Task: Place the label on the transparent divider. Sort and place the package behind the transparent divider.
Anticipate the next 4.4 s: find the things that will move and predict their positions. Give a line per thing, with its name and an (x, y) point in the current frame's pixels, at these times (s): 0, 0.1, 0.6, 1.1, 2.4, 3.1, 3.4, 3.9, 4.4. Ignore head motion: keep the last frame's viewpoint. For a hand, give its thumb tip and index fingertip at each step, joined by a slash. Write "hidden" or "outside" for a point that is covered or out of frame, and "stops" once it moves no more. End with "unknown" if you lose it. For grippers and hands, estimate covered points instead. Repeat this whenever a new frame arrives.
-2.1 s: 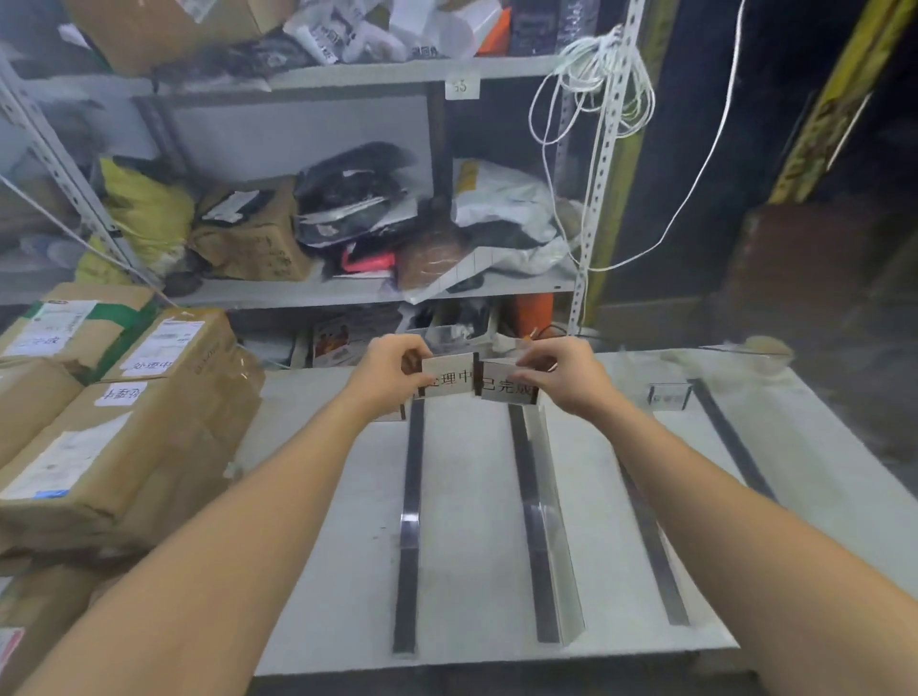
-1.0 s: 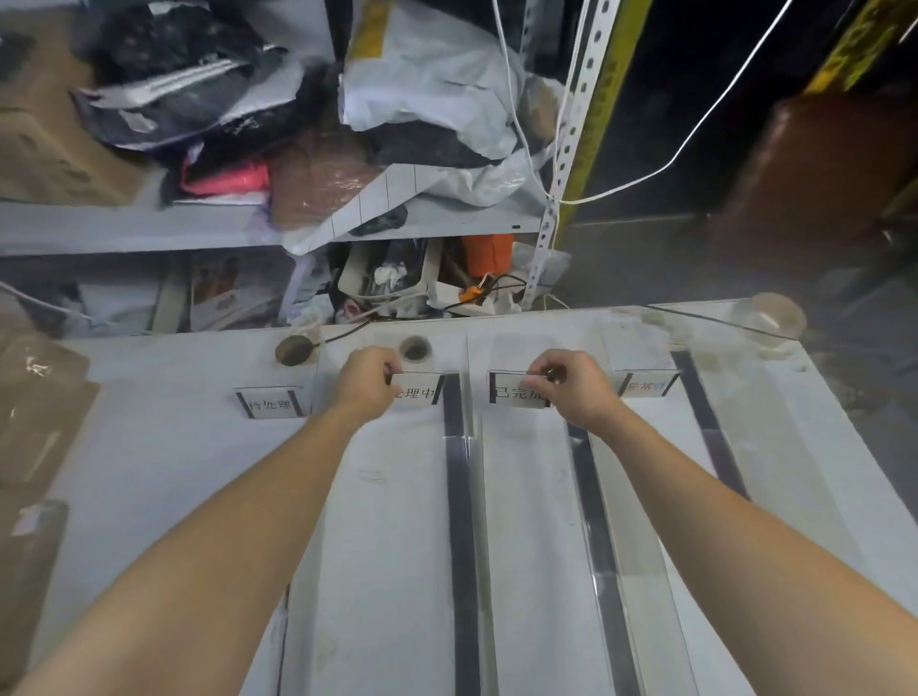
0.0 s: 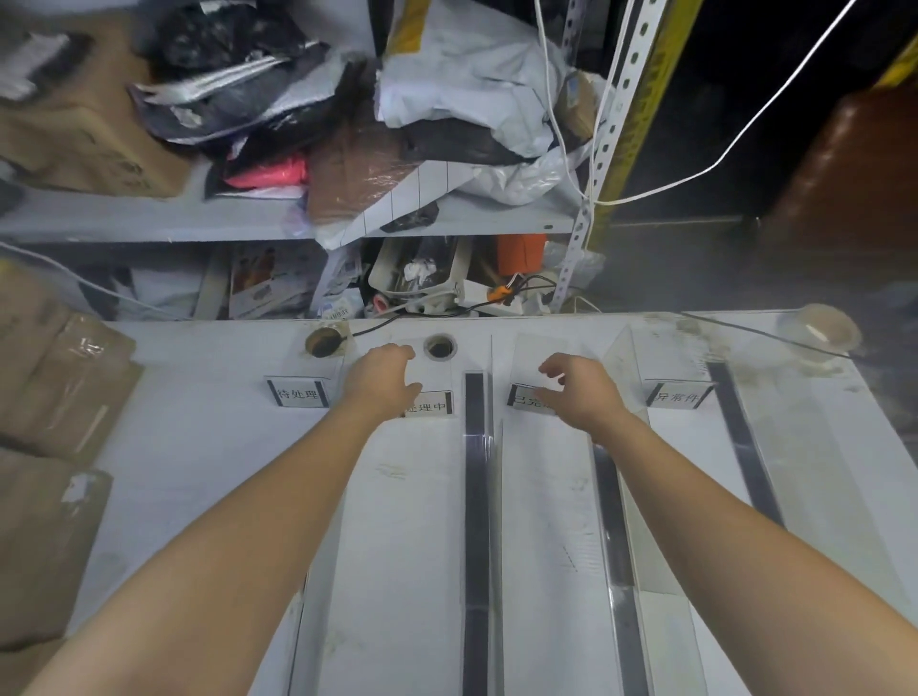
large worn cardboard box labeled 待处理: outside outside outside outside outside outside outside outside (50, 547)
left hand: (419, 382)/(409, 350) (414, 375)/(400, 343) (291, 437)/(251, 390) outside outside outside outside outside outside
right hand: (537, 391)/(541, 369) (530, 391)/(530, 362) (432, 421)/(427, 373) (86, 628)/(104, 539) outside outside outside outside (93, 551)/(115, 499)

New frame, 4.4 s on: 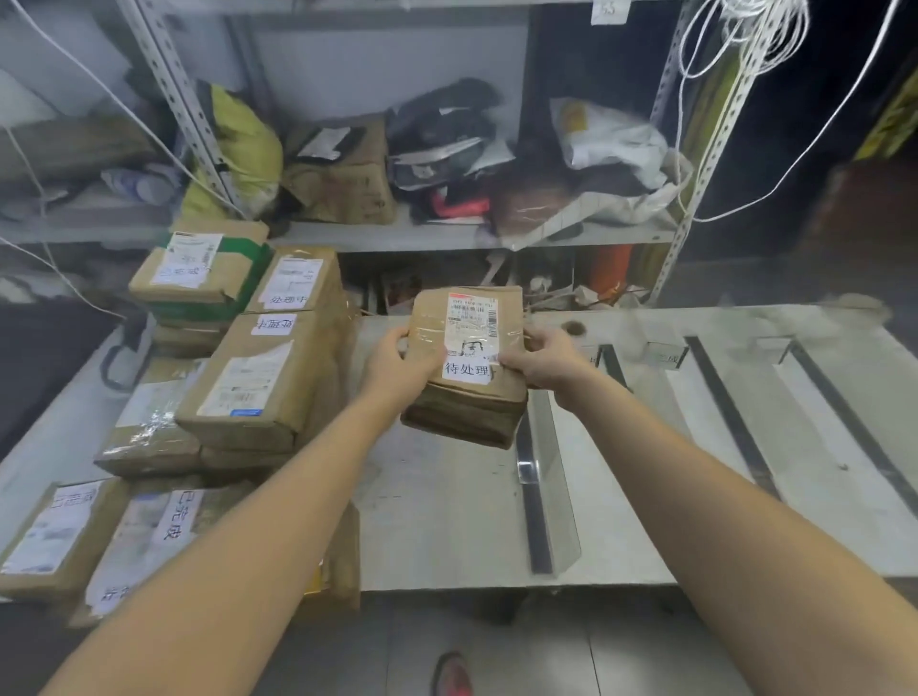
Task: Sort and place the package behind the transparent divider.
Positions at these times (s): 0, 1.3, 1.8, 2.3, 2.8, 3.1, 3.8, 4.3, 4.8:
large worn cardboard box labeled 待处理: (466, 362) (478, 399) stops
flat cardboard box with blue-marked label, 处理中: (255, 380) (255, 380) (255, 380) (258, 376) (274, 369) (320, 362) (596, 375) (627, 399) (604, 407)
left hand: (443, 345)/(420, 329) (412, 330)/(393, 310) (267, 338)/(245, 313) (220, 375)/(212, 359) (234, 380)/(224, 348) (281, 370)/(271, 334) (593, 385)/(558, 336) (637, 416)/(607, 381) (605, 422)/(588, 394)
right hand: (500, 357)/(500, 336) (468, 336)/(468, 298) (372, 342)/(376, 305) (252, 381)/(289, 356) (264, 380)/(286, 368) (315, 369)/(337, 360) (623, 377)/(627, 371) (658, 413)/(654, 400) (623, 418)/(625, 409)

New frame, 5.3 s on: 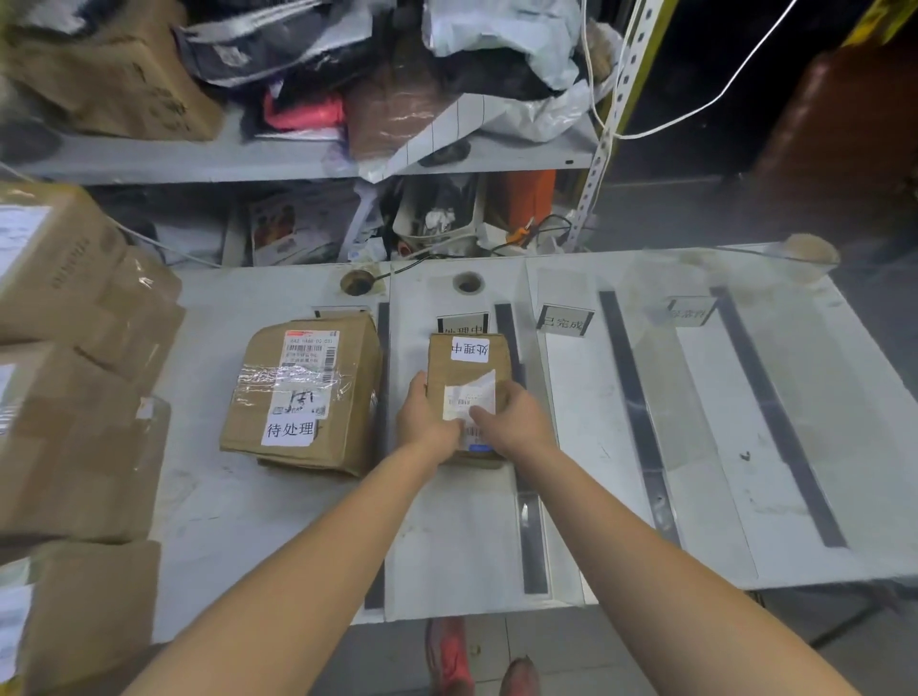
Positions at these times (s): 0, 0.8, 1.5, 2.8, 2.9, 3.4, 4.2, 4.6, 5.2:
cardboard box with green tape, 已完成: outside outside outside outside outside (19, 353) (654, 385) (633, 376) (614, 392)
left hand: (459, 420)/(442, 376) (123, 438)/(24, 353) outside outside outside outside (658, 417)/(598, 353) (641, 409)/(606, 368) (615, 426)/(594, 394)
right hand: (472, 410)/(486, 391) (270, 398)/(268, 320) outside outside outside outside/(18, 367) (689, 411)/(730, 363) (668, 402)/(669, 368) (647, 419)/(647, 383)

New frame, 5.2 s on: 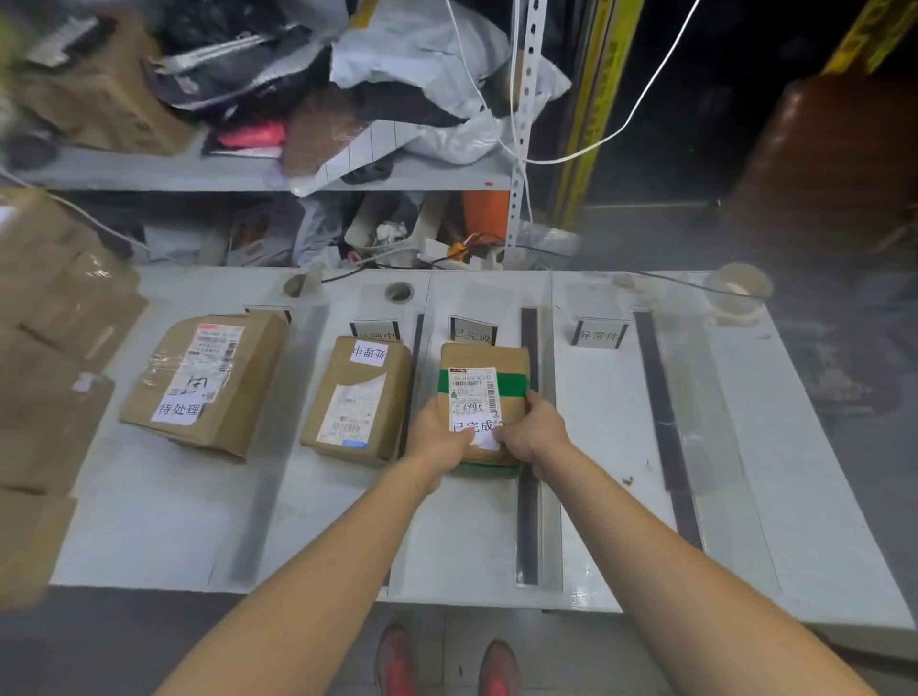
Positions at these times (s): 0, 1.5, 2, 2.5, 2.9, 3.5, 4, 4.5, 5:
narrow box with yellow tape, 处理中: outside outside outside outside outside (108, 334) (295, 368) (349, 359) (350, 368)
left hand: (470, 435)/(460, 403) outside outside outside outside (27, 378)/(49, 330) (242, 417)/(251, 371) (313, 395)/(313, 361) (243, 390)/(221, 339)
right hand: (500, 431)/(516, 397) outside outside outside outside (34, 407)/(90, 354) (252, 430)/(304, 386) (330, 407)/(353, 377) (304, 365)/(325, 315)

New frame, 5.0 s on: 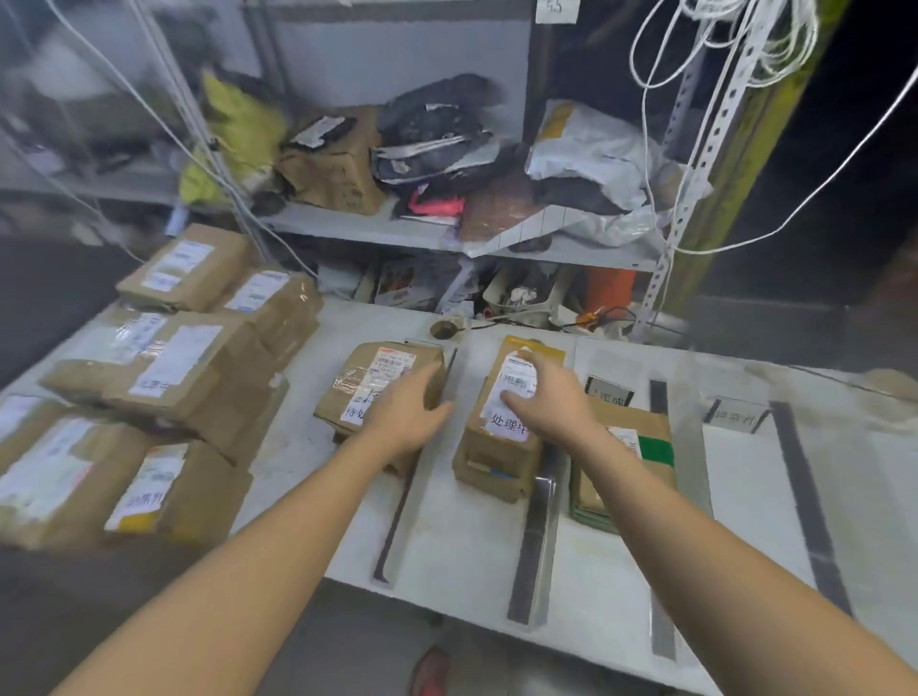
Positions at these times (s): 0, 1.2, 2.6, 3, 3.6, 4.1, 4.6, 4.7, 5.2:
wide cardboard box with long white label, 处理中: (186, 369) (186, 369) (189, 337) (253, 344) (452, 411) (475, 487) (464, 561) stops
left hand: (454, 402)/(435, 358) (90, 354)/(76, 321) (136, 346)/(141, 309) (197, 361)/(202, 317) (404, 423)/(395, 370) (433, 502)/(423, 444) (433, 592)/(412, 527) (430, 599)/(408, 535) (435, 598)/(424, 542)
right hand: (506, 390)/(522, 352) (181, 355)/(207, 318) (154, 343)/(187, 332) (220, 361)/(252, 346) (440, 424)/(499, 400) (457, 516)/(521, 480) (461, 602)/(501, 551) (459, 607)/(495, 558) (455, 602)/(492, 556)

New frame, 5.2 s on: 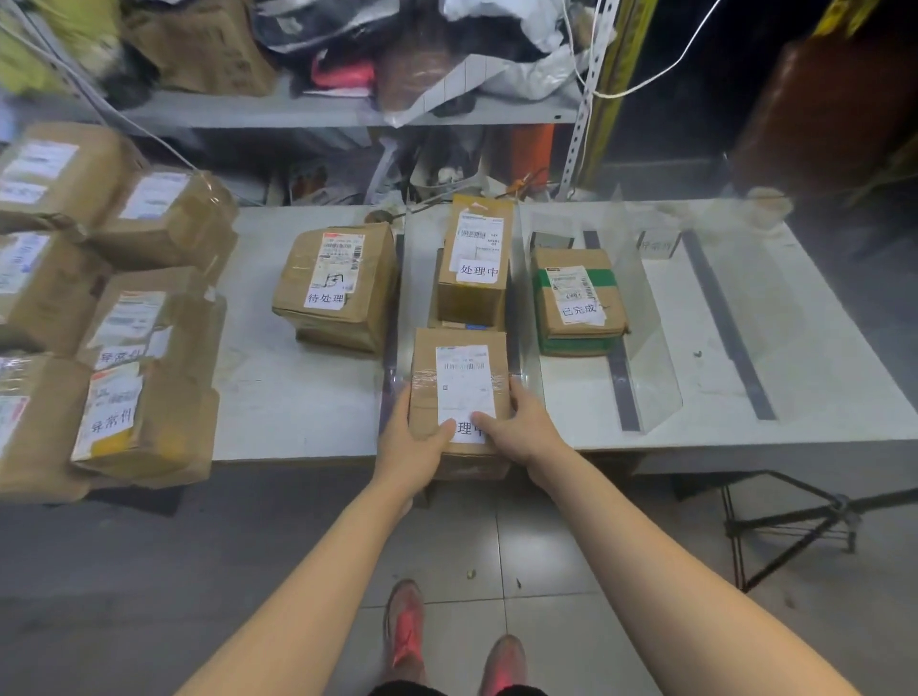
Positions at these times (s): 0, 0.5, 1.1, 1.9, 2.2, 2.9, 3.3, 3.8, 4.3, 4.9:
clear-taped box with sideways label, 待处理: (36, 284) (36, 284) (36, 284) (36, 284) (36, 284) (42, 292) (35, 266) (132, 247) (292, 350) (332, 388)
left hand: (452, 421)/(429, 382) (458, 426)/(426, 385) (324, 366)/(273, 313) outside outside outside outside outside (226, 370)/(205, 329) (287, 402)/(270, 363)
right hand: (472, 418)/(492, 380) (474, 415)/(501, 377) (386, 354)/(404, 297) (6, 296)/(24, 240) outside/(1, 225) outside outside (12, 265)/(86, 214) (236, 376)/(293, 324) (304, 407)/(342, 363)

